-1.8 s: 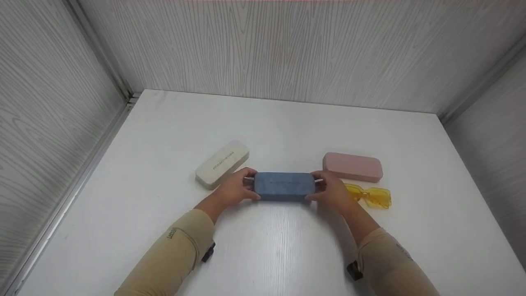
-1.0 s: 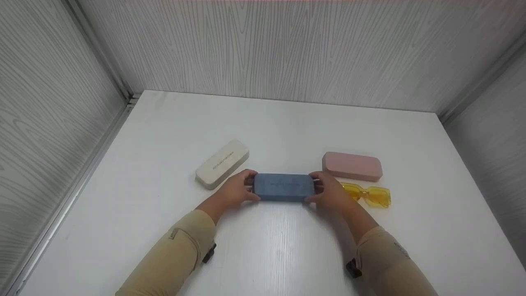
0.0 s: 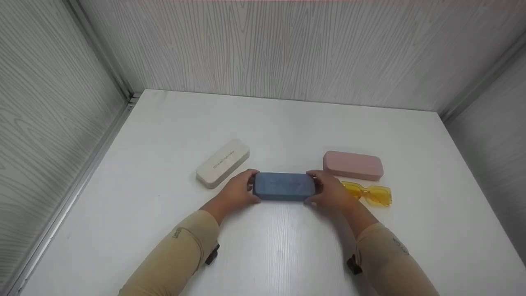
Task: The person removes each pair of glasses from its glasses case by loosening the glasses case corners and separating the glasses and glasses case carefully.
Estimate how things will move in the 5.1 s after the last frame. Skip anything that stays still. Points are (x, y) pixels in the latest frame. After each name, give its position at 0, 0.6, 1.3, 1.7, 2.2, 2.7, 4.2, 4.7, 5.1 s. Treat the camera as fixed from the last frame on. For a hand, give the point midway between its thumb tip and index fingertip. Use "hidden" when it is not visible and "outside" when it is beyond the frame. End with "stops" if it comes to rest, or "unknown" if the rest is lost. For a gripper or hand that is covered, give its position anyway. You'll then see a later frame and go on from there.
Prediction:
right hand: (301, 183) (302, 181) (302, 174) (305, 168) (303, 164) (304, 160) (287, 179) (282, 180) (280, 182)

